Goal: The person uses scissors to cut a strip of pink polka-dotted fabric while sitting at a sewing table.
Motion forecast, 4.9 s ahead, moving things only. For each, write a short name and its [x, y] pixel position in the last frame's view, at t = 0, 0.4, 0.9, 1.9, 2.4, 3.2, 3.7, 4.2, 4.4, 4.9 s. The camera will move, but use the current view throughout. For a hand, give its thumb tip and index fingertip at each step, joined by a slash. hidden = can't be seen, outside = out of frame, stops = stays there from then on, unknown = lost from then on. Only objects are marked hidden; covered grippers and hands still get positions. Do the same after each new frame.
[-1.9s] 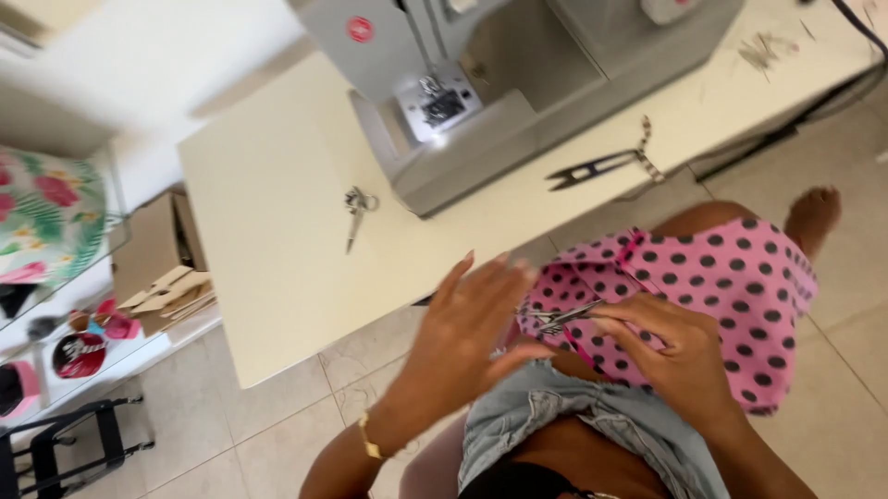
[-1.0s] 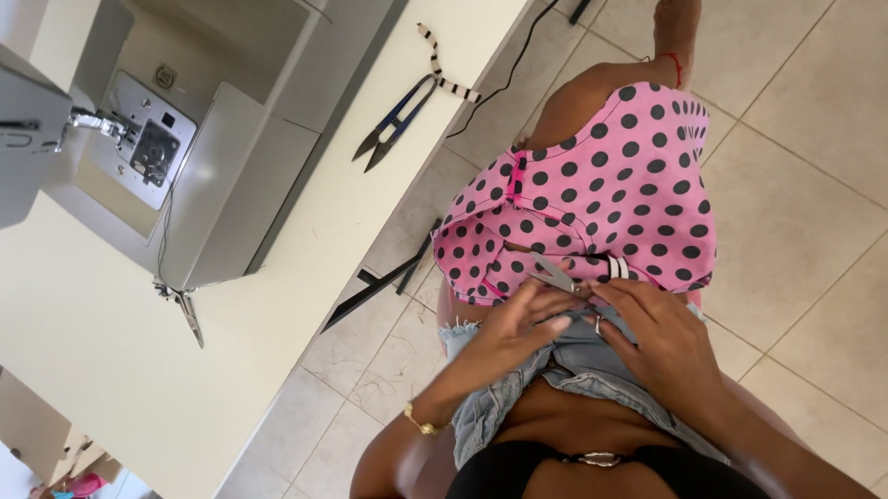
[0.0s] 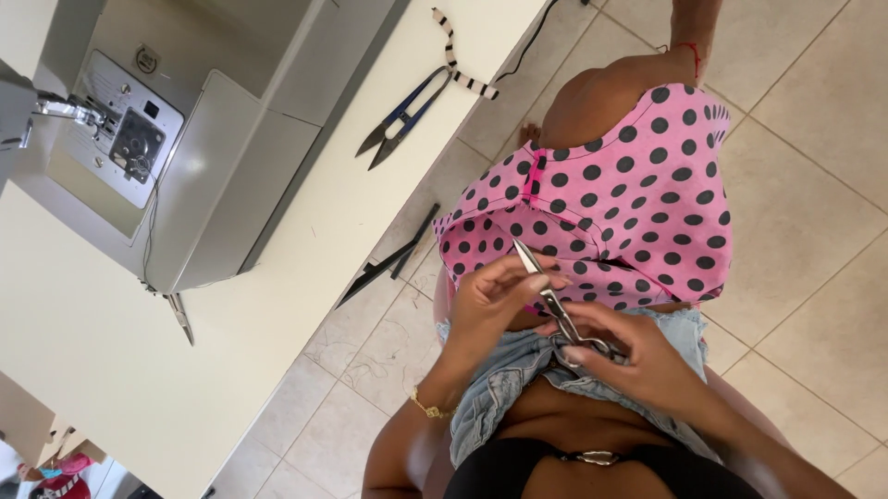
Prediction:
large silver scissors: [558, 308] [575, 310] [600, 243] [602, 252] [596, 253] [592, 259] [584, 270] [582, 276] stops
left hand: [548, 283]/[554, 261] [532, 266]/[539, 246] [483, 199]/[507, 187] [562, 233]/[550, 213] [551, 230]/[554, 221] [546, 224]/[566, 223] [550, 244]/[543, 222] [549, 248]/[532, 214] [547, 243]/[536, 212] [543, 242]/[553, 223]
right hand: [568, 353]/[552, 307] [574, 352]/[563, 300] [560, 272]/[576, 191] [582, 296]/[571, 275] [571, 292]/[571, 277] [562, 298]/[566, 291] [554, 300]/[558, 281] [553, 301]/[561, 294] [554, 302]/[564, 297] [555, 303]/[564, 301]

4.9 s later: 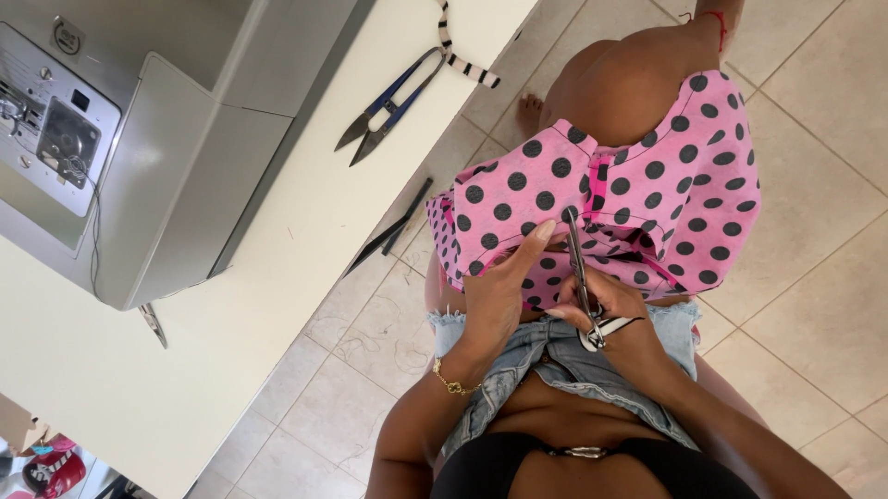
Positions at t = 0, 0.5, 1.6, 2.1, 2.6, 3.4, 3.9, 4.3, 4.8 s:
large silver scissors: [580, 280] [570, 286] [572, 287] [563, 292] [563, 289] [558, 295] [555, 291] [555, 292] [546, 302]
left hand: [540, 243]/[551, 220] [528, 248]/[528, 224] [548, 256]/[521, 224] [530, 251]/[498, 217] [533, 246]/[498, 213] [512, 239]/[491, 208] [515, 244]/[485, 213] [513, 249]/[486, 218] [495, 246]/[480, 219]
right hand: [550, 304]/[559, 302] [539, 311]/[548, 296] [543, 311]/[553, 306] [531, 320]/[543, 303] [533, 311]/[543, 305] [528, 325]/[537, 308] [527, 316]/[537, 307] [528, 318]/[539, 311] [515, 330]/[529, 314]

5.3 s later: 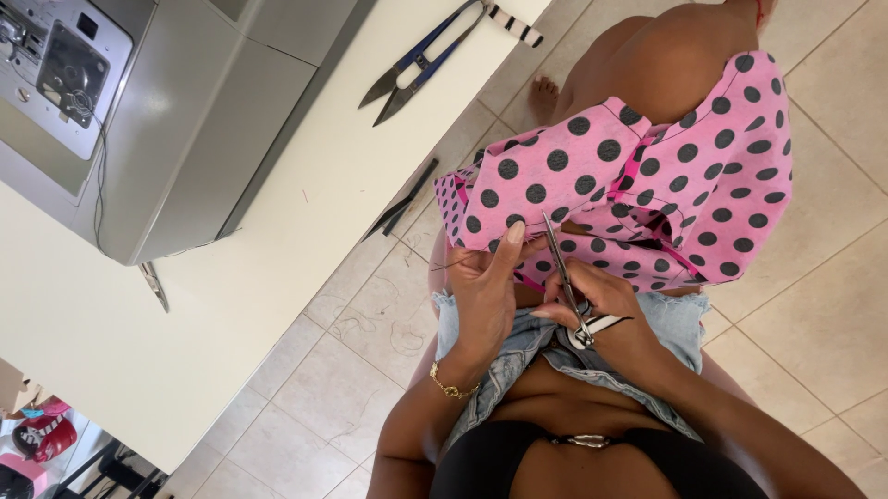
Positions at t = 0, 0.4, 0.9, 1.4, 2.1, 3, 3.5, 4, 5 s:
left hand: [522, 226]/[499, 190] [524, 230]/[505, 197] [519, 232]/[502, 204] [520, 232]/[504, 202] [511, 234]/[501, 219] [501, 243]/[493, 227] [507, 246]/[499, 229] [497, 248]/[494, 231] [494, 251]/[496, 237]
right hand: [533, 305]/[547, 298] [535, 304]/[548, 297] [527, 305]/[539, 292] [532, 305]/[544, 296] [522, 317]/[533, 294] [529, 325]/[540, 303] [532, 317]/[547, 303] stops

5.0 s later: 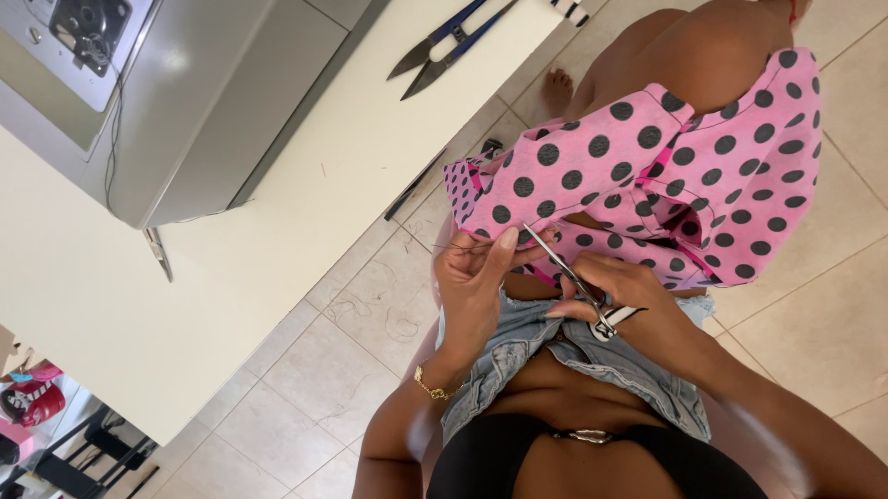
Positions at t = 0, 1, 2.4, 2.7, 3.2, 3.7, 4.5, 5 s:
large silver scissors: [572, 277] [779, 217] outside outside outside [698, 383] [728, 356] [715, 344]
pink polka-dotted fabric: [645, 176] [710, 177] [755, 165] [721, 132] [750, 114] [723, 127] [798, 158] [824, 159]
left hand: [512, 238]/[515, 224] [706, 137]/[697, 163] [635, 225]/[637, 263] [616, 235]/[653, 205] [613, 199]/[634, 234] [616, 232]/[611, 255] [709, 287]/[670, 344] [719, 285]/[695, 342]
right hand: [548, 308]/[566, 298] [707, 210]/[732, 218] outside [811, 146]/[850, 165] [812, 175]/[872, 206] [653, 427]/[647, 375] [665, 411]/[677, 348] [661, 385]/[673, 355]

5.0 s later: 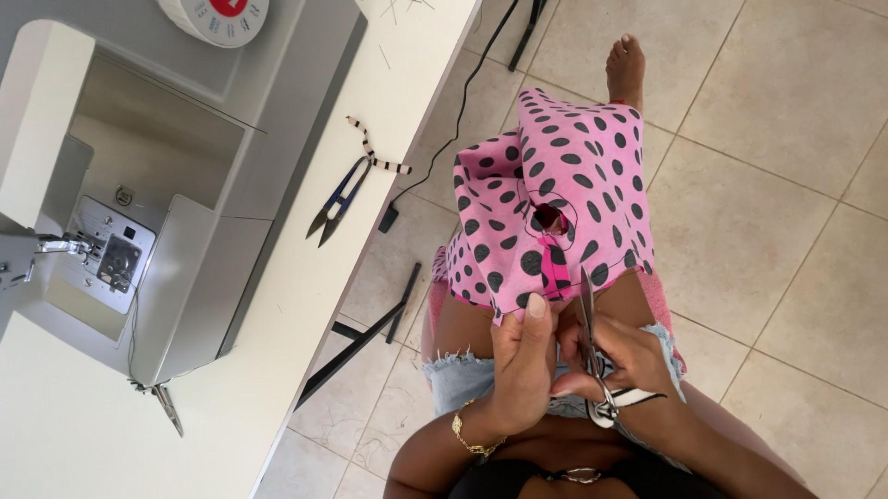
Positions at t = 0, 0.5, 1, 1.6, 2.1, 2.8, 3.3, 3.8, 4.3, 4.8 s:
left hand: [534, 296]/[550, 343] [534, 296]/[569, 263] [535, 295]/[576, 268] [535, 297]/[578, 277] [535, 298]/[569, 312] [528, 300]/[570, 299] [520, 296]/[547, 265] [515, 296]/[537, 249] [509, 298]/[511, 251] [498, 290]/[518, 244]

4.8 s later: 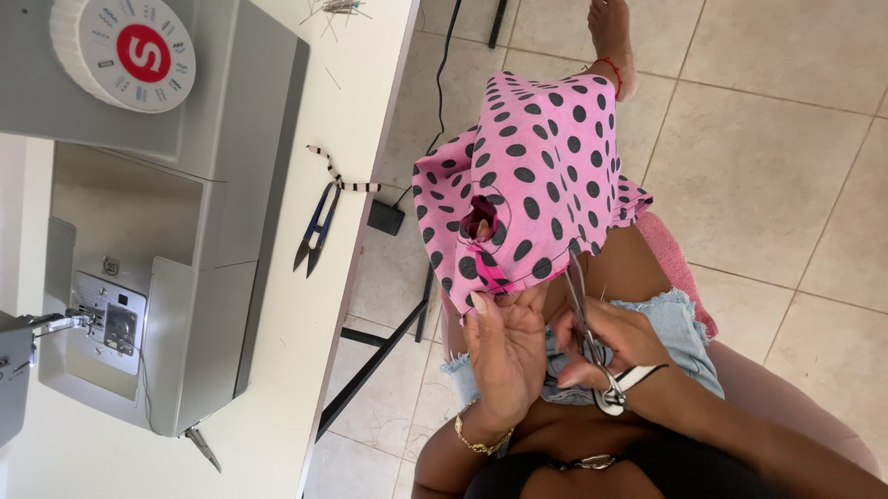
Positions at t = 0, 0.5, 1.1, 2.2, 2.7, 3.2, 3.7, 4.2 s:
large silver scissors: [586, 333] [580, 321] [576, 324] [578, 323] [580, 329] [581, 318] [577, 317] [583, 321]
pink polka-dotted fabric: [523, 187] [528, 184] [532, 185] [534, 185] [538, 183] [540, 182] [537, 181] [546, 178]
left hand: [480, 295]/[495, 244] [476, 302]/[477, 248] [473, 306]/[480, 252] [459, 309]/[483, 259] [451, 307]/[485, 255] [454, 310]/[514, 279] [458, 299]/[476, 245] [548, 239]/[530, 223]
right hand: [564, 382]/[566, 349] [550, 366]/[567, 347] [546, 370]/[568, 350] [549, 368]/[565, 350] [550, 378]/[565, 357] [549, 365]/[567, 347] [547, 363]/[567, 349] [555, 361]/[568, 347]

